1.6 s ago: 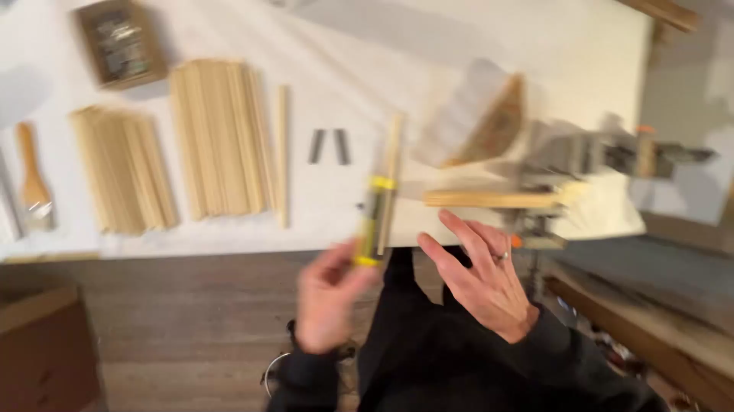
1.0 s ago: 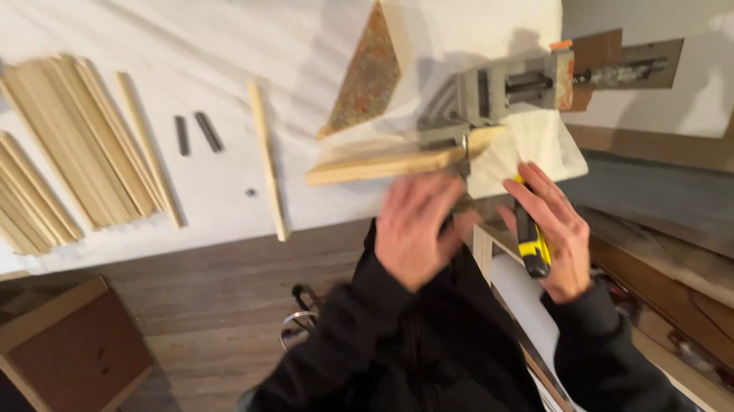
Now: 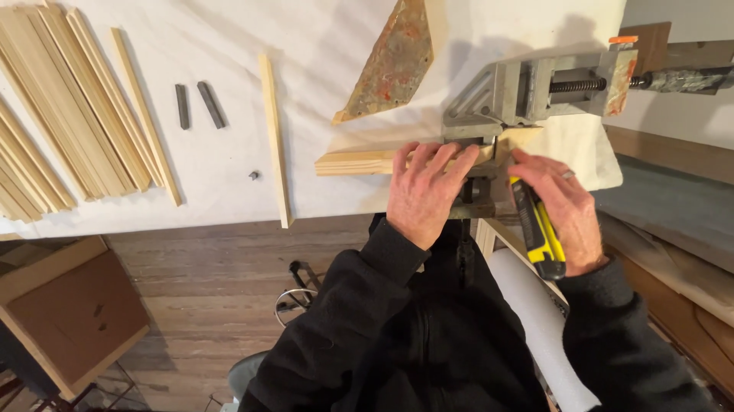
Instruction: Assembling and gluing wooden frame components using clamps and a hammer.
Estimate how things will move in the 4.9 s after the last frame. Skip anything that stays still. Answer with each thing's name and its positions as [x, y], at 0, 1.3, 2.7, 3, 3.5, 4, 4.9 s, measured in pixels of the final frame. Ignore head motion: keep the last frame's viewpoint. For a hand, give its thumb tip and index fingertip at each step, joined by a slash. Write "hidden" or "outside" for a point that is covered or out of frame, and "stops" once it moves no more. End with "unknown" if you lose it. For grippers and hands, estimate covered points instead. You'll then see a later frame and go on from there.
yellow and black utility knife: [534, 220] [533, 227] [623, 261] [598, 236] outside outside outside
long wooden frame strip: [147, 117] [147, 117] [147, 117] [147, 117] [147, 117] [147, 117] [162, 74]
left hand: [459, 175]/[473, 145] [458, 176]/[473, 144] [490, 289]/[487, 273] [275, 332]/[300, 325] [236, 282]/[250, 298] [162, 210]/[160, 206] [190, 118]/[183, 125]
right hand: [513, 192]/[512, 168] [526, 205]/[504, 177] [563, 258]/[547, 226] [550, 261]/[516, 241] [315, 10]/outside outside [182, 129]/[188, 120]

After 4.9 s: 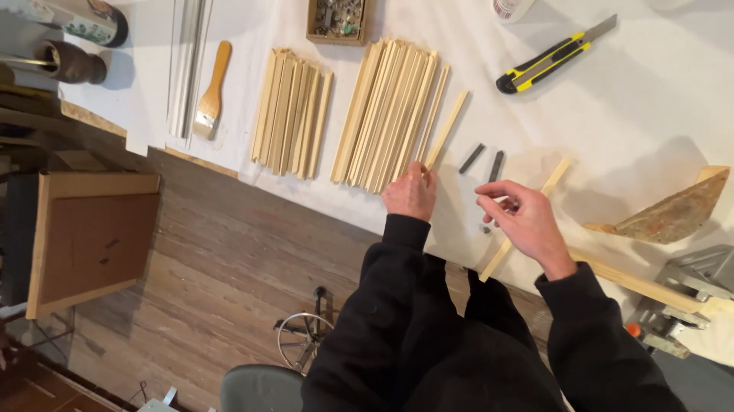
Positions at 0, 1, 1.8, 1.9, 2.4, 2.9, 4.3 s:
long wooden frame strip: [443, 137] [486, 212] [547, 186] [568, 211] [514, 214] [637, 218] [544, 209]
left hand: [432, 173]/[421, 174] [441, 221]/[438, 216] [531, 213]/[532, 185] [535, 222]/[548, 195] [508, 224]/[535, 215] [622, 245]/[657, 240] [318, 137]/[315, 137]
right hand: [479, 199]/[476, 190] [540, 218]/[543, 197] [489, 273]/[490, 256] [496, 277]/[498, 255] [572, 265]/[574, 243] [624, 301]/[619, 291] [556, 305]/[551, 287]

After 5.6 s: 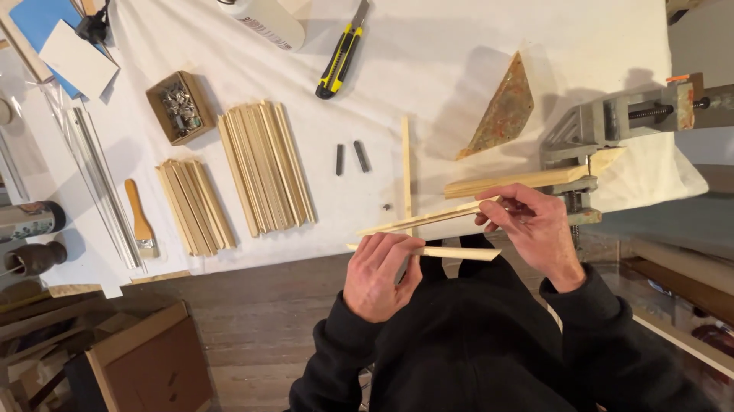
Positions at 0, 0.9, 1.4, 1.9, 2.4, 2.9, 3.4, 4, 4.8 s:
long wooden frame strip: [429, 219] [421, 235] [413, 239] [411, 240] [430, 215] [429, 191] [449, 193] [473, 192] [480, 209]
short wooden frame strip: [424, 251] [447, 250] [448, 241] [475, 228] [486, 203] [500, 204] [495, 204] [498, 195] [499, 204]
left hand: [413, 257]/[417, 244] [441, 260]/[440, 246] [441, 255]/[440, 239] [426, 253]/[436, 234] [423, 237]/[429, 191] [430, 207]/[425, 167] [455, 202]/[449, 164] [477, 204]/[472, 173] [489, 209]/[489, 187]
right hand: [486, 205]/[482, 198] [484, 215]/[473, 208] [475, 243]/[466, 230] [491, 225]/[486, 206] [480, 241]/[474, 230] [479, 242]/[498, 206] [475, 237]/[478, 189] [485, 222]/[501, 202] [487, 218]/[506, 205]

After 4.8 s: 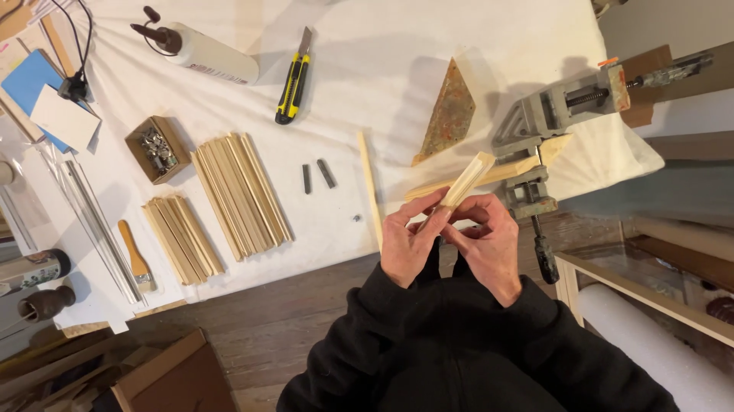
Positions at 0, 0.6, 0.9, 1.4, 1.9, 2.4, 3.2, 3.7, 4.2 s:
long wooden frame strip: [436, 214] [436, 215] [432, 217] [434, 203] [437, 193] [447, 196] [434, 236] [421, 251] [361, 275]
short wooden frame strip: [452, 208] [448, 211] [447, 211] [452, 197] [456, 187] [466, 190] [445, 236] [434, 247] [370, 272]
left hand: [444, 214]/[443, 192] [442, 215]/[443, 194] [447, 214]/[446, 188] [452, 198]/[450, 186] [457, 189]/[455, 177] [468, 191]/[465, 179] [456, 237]/[455, 204] [445, 250]/[435, 224] [380, 263]/[364, 248]
right hand: [443, 222]/[459, 208] [474, 193]/[475, 182] [475, 192]/[475, 184] [488, 190]/[488, 183] [493, 184]/[492, 182] [499, 181]/[495, 173] [487, 213]/[498, 188] [474, 220]/[486, 199] [411, 220]/[411, 204]

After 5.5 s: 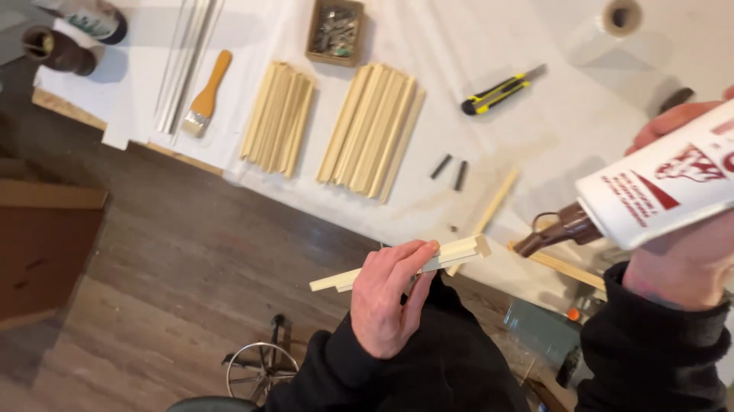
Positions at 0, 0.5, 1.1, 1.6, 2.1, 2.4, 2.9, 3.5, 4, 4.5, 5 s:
long wooden frame strip: [397, 264] [432, 291] [451, 298] [455, 294] [452, 291] [453, 289] [454, 285] [426, 287] [364, 285] [359, 266] [482, 288]
short wooden frame strip: [411, 269] [448, 296] [467, 304] [472, 300] [468, 297] [470, 294] [470, 290] [441, 290] [378, 286] [373, 270] [496, 300]
white glue bottle with brown nozzle: [665, 177] [706, 201] [721, 201] [716, 193] [709, 188] [706, 184] [711, 181] [703, 68] [521, 27] [508, 46] [508, 46]
left hand: [429, 271]/[431, 240] [473, 299]/[479, 268] [494, 308]/[505, 273] [496, 303]/[507, 269] [493, 299]/[504, 265] [495, 297]/[506, 262] [496, 294]/[509, 260] [467, 296]/[475, 260] [398, 284]/[397, 250] [393, 273]/[393, 239] [509, 315]/[530, 287]
right hand: outside outside/[716, 174] outside outside outside outside outside outside/[725, 31] [509, 59]/[507, 33] [477, 79]/[468, 64] [644, 303]/[639, 281]

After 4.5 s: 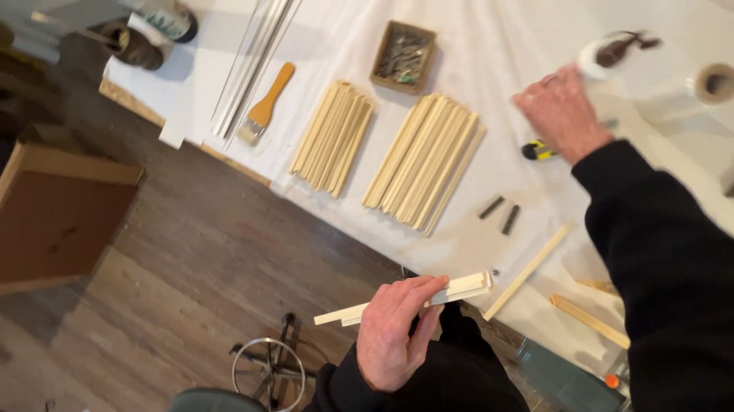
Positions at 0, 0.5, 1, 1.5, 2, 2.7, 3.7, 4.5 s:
long wooden frame strip: [403, 299] [534, 349] outside outside outside outside outside outside
short wooden frame strip: [416, 306] [547, 364] outside outside outside outside outside outside
left hand: [436, 311]/[442, 278] [558, 381]/[588, 358] outside outside outside outside outside outside
right hand: [538, 119]/[531, 103] [705, 393]/[702, 368] outside outside outside outside outside outside

